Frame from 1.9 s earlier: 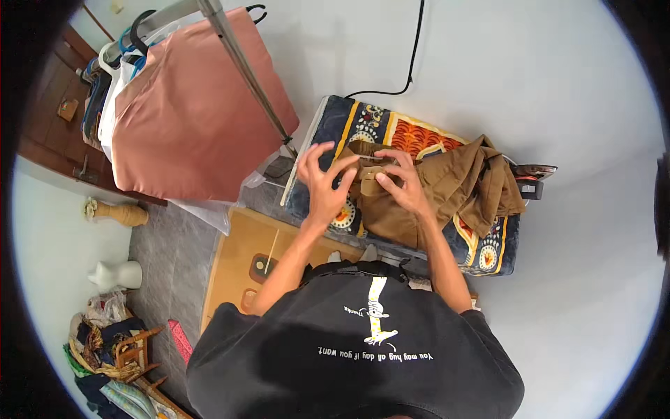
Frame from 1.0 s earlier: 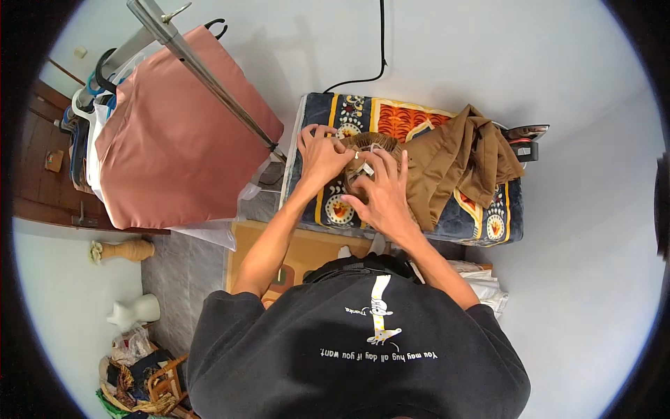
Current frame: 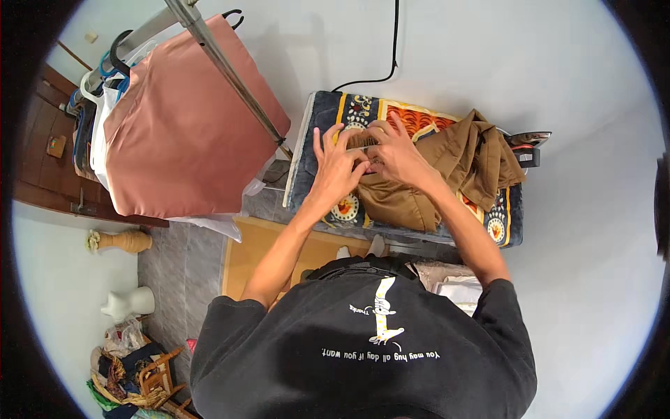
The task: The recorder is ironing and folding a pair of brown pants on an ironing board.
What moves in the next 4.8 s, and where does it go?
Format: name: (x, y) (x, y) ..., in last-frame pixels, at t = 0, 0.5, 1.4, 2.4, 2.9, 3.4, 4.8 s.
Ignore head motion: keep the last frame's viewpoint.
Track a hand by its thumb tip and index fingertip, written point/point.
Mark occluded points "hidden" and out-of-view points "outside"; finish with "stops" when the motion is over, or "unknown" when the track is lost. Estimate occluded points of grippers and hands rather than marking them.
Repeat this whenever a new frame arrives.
brown pants: (442, 166) (438, 166) (429, 173) (553, 37) (546, 94) (452, 208) (444, 171)
left hand: (366, 165)/(361, 164) (370, 174)/(357, 160) (324, 159)/(318, 157) unknown
right hand: (371, 167)/(371, 157) (374, 167)/(377, 158) (389, 146)/(394, 147) unknown

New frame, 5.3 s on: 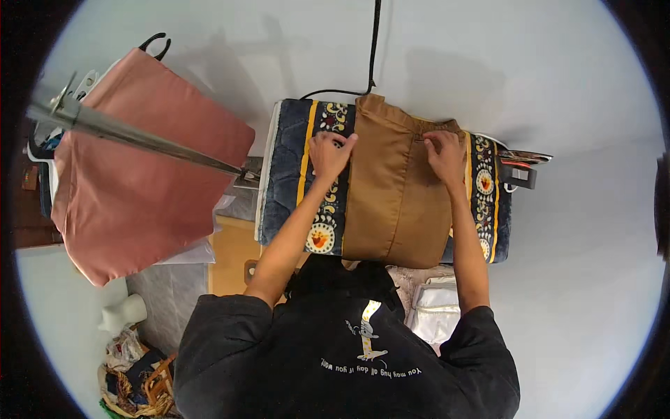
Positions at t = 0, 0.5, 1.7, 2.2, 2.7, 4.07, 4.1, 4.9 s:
brown pants: (403, 199) (398, 195) (400, 198) (404, 204) (404, 199) (458, 278) (462, 271) (557, 242)
left hand: (358, 136)/(344, 142) (360, 139)/(355, 140) (365, 117)/(358, 118) (382, 118)/(365, 120) (390, 113)/(391, 117) (406, 109)/(391, 97) (432, 69)/(385, 23) unknown
right hand: (430, 140)/(429, 136) (381, 123)/(363, 104) (429, 178)/(432, 166) (439, 149)/(445, 142) (398, 113)/(402, 107) (645, 216)/(641, 182) (647, 203)/(645, 172) unknown

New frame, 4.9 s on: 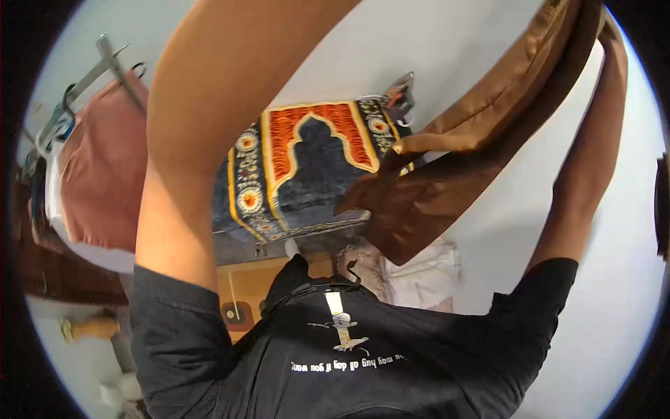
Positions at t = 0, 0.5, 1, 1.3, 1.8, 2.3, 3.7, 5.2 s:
brown pants: (482, 141) (342, 105) (330, 165) (329, 163) (340, 181) (338, 182) (339, 170) (333, 162)
clothes iron: (399, 98) (399, 98) (399, 98) (399, 98) (399, 98) (399, 98) (399, 98) (445, 105)

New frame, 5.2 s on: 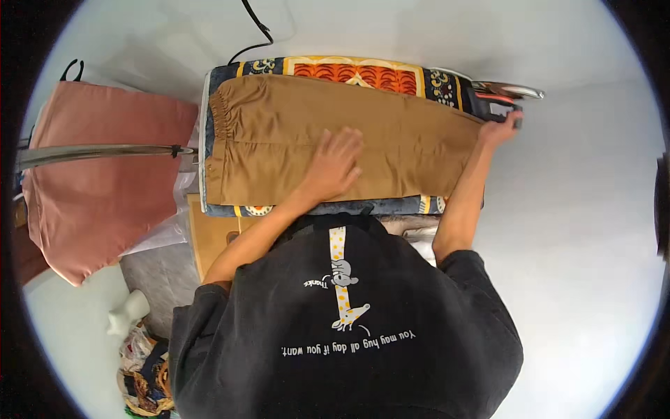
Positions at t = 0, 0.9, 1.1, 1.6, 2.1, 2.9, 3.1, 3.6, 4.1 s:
clothes iron: (505, 103) (516, 123) (446, 158) (451, 150) (421, 127) (394, 176) (378, 181) (372, 141) (392, 124)
left hand: (355, 166)/(356, 140) (427, 156)/(425, 134) (354, 173)/(343, 144) (273, 154)/(260, 135) (261, 107)/(247, 88) (260, 148)/(244, 131) (266, 117)/(251, 98) (272, 110)/(260, 90) (272, 112)/(260, 91)
right hand: (519, 110)/(515, 104) (528, 109)/(532, 114) (439, 149)/(455, 145) (447, 136)/(463, 138) (413, 108)/(431, 112) (386, 176)/(401, 166) (372, 179)/(388, 171) (370, 126)/(388, 126) (406, 124)/(413, 103)

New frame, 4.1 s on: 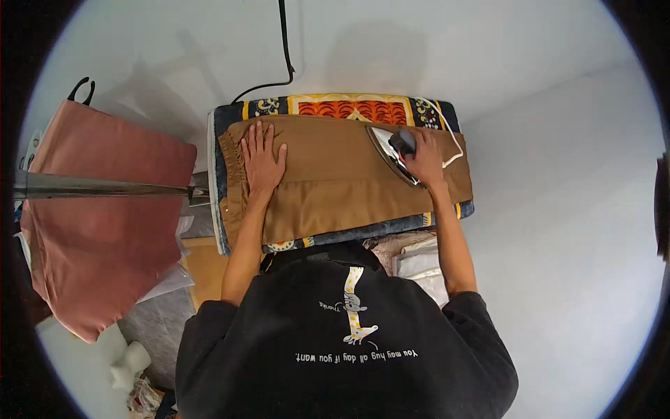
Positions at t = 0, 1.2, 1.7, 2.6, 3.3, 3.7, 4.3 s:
clothes iron: (398, 152) (321, 206) (342, 212) (416, 191) (411, 157) (401, 146) (316, 148)
left hand: (282, 146)/(269, 125) (264, 199)/(254, 177) (276, 177)/(266, 156) (354, 125)/(351, 120) (274, 149)/(262, 131) (269, 149)/(256, 128) (270, 145)/(260, 125)
right hand: (406, 150)/(411, 131) (339, 201)/(322, 191) (360, 209)/(345, 197) (431, 196)/(431, 179) (422, 158)/(426, 141) (413, 144)/(416, 129) (333, 141)/(328, 123)

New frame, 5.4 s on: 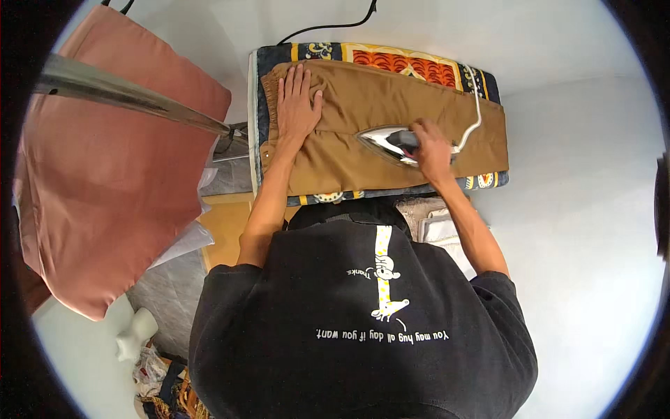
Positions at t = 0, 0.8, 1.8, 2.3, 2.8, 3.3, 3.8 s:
clothes iron: (399, 145) (371, 170) (467, 165) (454, 136) (449, 114) (446, 111) (449, 135)
left hand: (319, 92)/(306, 70) (299, 148)/(291, 123) (323, 119)/(314, 98) (335, 91)/(325, 68) (333, 90)/(324, 67) (331, 91)/(322, 68) (378, 112)/(374, 90)
right hand: (412, 147)/(413, 128) (389, 166)/(378, 154) (480, 173)/(482, 155) (462, 141)/(469, 124) (462, 113)/(464, 100) (457, 109)/(462, 96) (464, 141)/(462, 122)

